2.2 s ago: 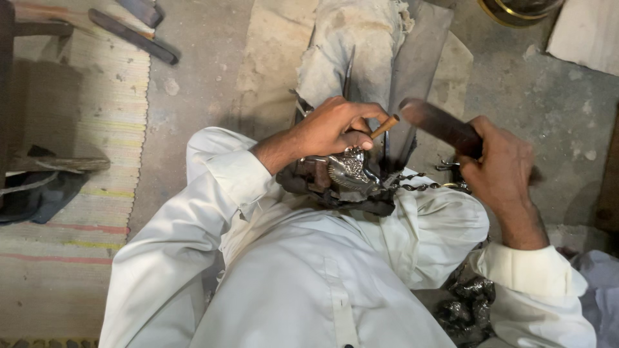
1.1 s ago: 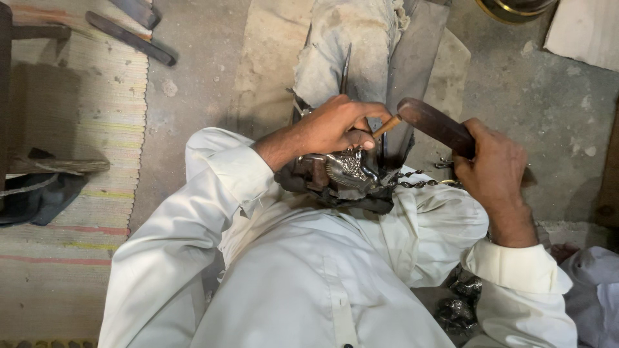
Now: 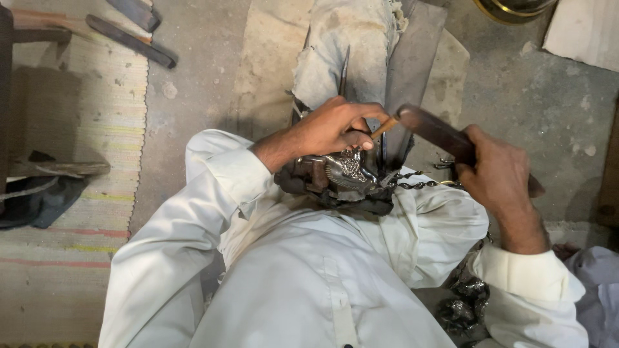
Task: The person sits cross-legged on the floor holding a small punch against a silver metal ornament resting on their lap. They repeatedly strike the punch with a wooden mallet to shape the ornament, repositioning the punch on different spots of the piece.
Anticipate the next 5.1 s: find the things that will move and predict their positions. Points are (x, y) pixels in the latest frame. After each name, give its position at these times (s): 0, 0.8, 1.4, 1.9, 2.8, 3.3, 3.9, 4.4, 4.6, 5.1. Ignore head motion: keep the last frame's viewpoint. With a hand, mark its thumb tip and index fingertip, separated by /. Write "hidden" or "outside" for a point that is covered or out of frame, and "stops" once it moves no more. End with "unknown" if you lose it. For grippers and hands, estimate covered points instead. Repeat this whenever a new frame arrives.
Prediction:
dark wooden mallet stick: (468, 149) (475, 122) (474, 130) (476, 127) (469, 123) (469, 108) (470, 126) (455, 135) (449, 130) (449, 106)
small brown punch: (381, 130) (384, 126) (384, 127) (383, 125) (375, 120) (376, 121) (378, 122) (334, 118) (337, 127) (336, 134)
left hand: (373, 148)/(389, 117) (378, 144)/(390, 116) (374, 146)/(387, 119) (374, 143)/(387, 115) (374, 139)/(375, 112) (372, 140)/(374, 112) (378, 140)/(380, 112) (348, 136)/(341, 112) (352, 143)/(339, 118) (356, 141)/(337, 135)
right hand: (460, 164)/(465, 144) (454, 142)/(468, 129) (455, 145)/(471, 137) (457, 140)/(473, 126) (455, 133)/(458, 111) (455, 124)/(472, 110) (461, 138)/(463, 117) (434, 150)/(447, 132) (428, 145)/(445, 130) (434, 103)/(436, 94)

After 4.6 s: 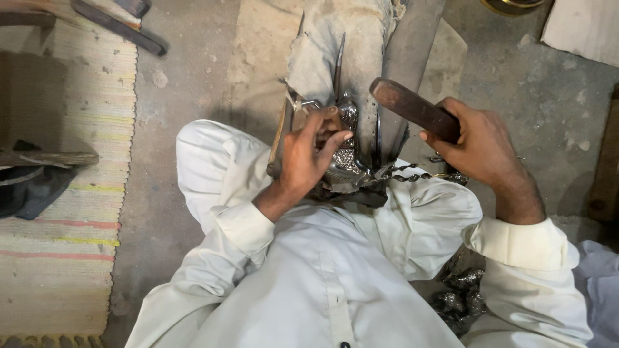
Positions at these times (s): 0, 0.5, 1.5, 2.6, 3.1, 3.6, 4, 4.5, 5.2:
dark wooden mallet stick: (445, 124) (445, 98) (469, 76) (482, 85) (480, 83) (481, 80) (480, 75) (483, 83) (484, 65)
small brown punch: (332, 119) (331, 126) hidden (330, 123) (334, 125) (336, 124) (339, 122) (338, 123) (350, 116)
left hand: (347, 136)/(334, 110) (350, 134)/(331, 127) (348, 136)/(331, 127) (344, 135)/(329, 116) (345, 133)/(335, 123) (343, 133)/(335, 115) (343, 133)/(338, 110) (350, 135)/(339, 110) (345, 131)/(349, 106)
right hand: (423, 138)/(441, 124) (430, 96)/(432, 86) (449, 98)/(437, 71) (465, 98)/(456, 79) (461, 92)/(447, 77) (465, 96)/(453, 77) (463, 88)/(457, 74) (465, 90)/(453, 77) (455, 78)/(474, 66)

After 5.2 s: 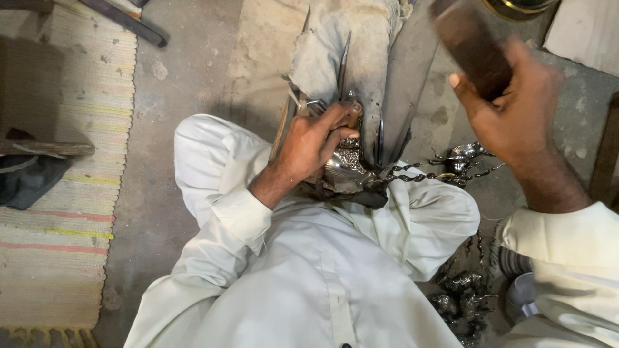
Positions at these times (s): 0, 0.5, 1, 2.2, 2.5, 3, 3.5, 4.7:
dark wooden mallet stick: (488, 70) (474, 99) (476, 86) (486, 85) (474, 108) (489, 81) (503, 87) (464, 129)
small brown punch: (352, 116) (353, 117) (356, 118) (364, 111) (365, 111) (366, 111) (365, 115) (378, 113)
left hand: (346, 130)/(351, 106) (344, 130)/(353, 102) (351, 132)/(355, 104) (366, 128)/(368, 95) (363, 128)/(364, 99) (363, 129)/(367, 97) (363, 132)/(367, 103) (368, 130)/(382, 104)
right hand: (459, 81)/(479, 70) (461, 104)/(465, 92) (452, 93)/(467, 84) (465, 100)/(484, 93) (464, 114)/(467, 102) (460, 102)/(478, 92) (475, 98)/(495, 87) (461, 134)/(467, 124)

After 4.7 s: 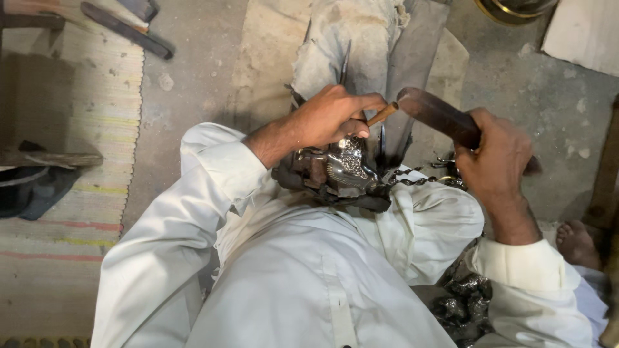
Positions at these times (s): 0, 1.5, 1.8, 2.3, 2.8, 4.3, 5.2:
dark wooden mallet stick: (464, 130) (460, 130) (497, 120) (460, 137) (468, 131) (455, 147) (446, 146)
small brown punch: (379, 117) (386, 116) (387, 119) (386, 123) (387, 124) (390, 130) (389, 131)
left hand: (369, 134)/(383, 108) (377, 142)/(395, 108) (373, 143)/(394, 111) (374, 141)/(395, 117) (374, 145)/(396, 117) (371, 145)/(396, 127) (369, 146)/(397, 128)
right hand: (462, 136)/(467, 125) (442, 146)/(458, 138) (463, 131)/(476, 128) (458, 143)/(463, 136) (449, 136)/(465, 130) (432, 139)/(444, 138) (437, 149)/(447, 138)

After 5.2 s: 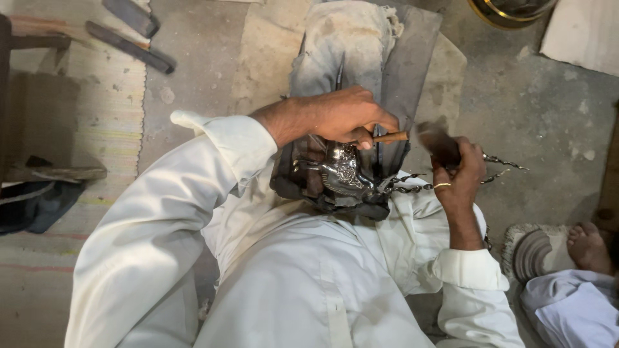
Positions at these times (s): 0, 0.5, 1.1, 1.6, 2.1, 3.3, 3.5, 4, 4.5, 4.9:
dark wooden mallet stick: (447, 151) (469, 151) (460, 141) (461, 104) (463, 93) (466, 109) (460, 118) (426, 89) (441, 53) (454, 57)
small brown punch: (388, 138) (386, 138) (367, 111) (363, 107) (365, 107) (370, 109) (344, 98) (330, 108) stops
left hand: (368, 153)/(395, 134) (368, 153)/(390, 137) (364, 131)/(370, 102) (361, 126)/(365, 90) (362, 127)/(367, 93) (362, 129)/(369, 99) (352, 115)/(348, 84) (342, 123)/(326, 102) (345, 123)/(330, 104) (345, 125)/(330, 106)
right hand: (438, 155)/(447, 143) (449, 143)/(463, 143) (436, 156)/(447, 139) (435, 116)/(452, 99) (451, 108)/(460, 88) (457, 117)/(456, 100) (450, 132)/(453, 112) (410, 101)/(419, 85) (420, 71)/(404, 44) (430, 69)/(408, 47)

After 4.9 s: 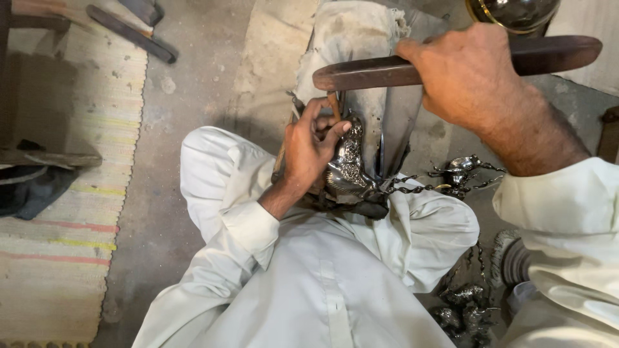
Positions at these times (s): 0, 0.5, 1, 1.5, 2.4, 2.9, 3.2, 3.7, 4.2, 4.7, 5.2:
dark wooden mallet stick: (457, 64) (460, 61) (463, 59) (462, 75) (464, 93) (470, 100) (472, 93) (484, 118) (415, 195) (417, 190) (413, 194)
small brown punch: (336, 108) (337, 109) (339, 111) (337, 112) (360, 109) (362, 109) (361, 109) (330, 109) (328, 110) (328, 101) (324, 103)
left hand: (346, 125)/(332, 105) (348, 125)/(335, 103) (349, 127)/(337, 105) (346, 129)/(336, 107) (359, 129)/(362, 98) (361, 128)/(365, 96) (361, 128)/(364, 97) (339, 128)/(335, 103) (340, 125)/(334, 101) (344, 113)/(337, 90) (339, 117)/(334, 93)
right hand: (433, 74)/(413, 51) (435, 73)/(415, 45) (442, 77)/(421, 49) (439, 92)/(421, 60) (456, 109)/(457, 89) (459, 111)/(457, 88) (463, 103)/(466, 80) (452, 132)/(462, 121) (406, 176)/(405, 182) (426, 166)/(408, 174) (424, 172)/(403, 177)

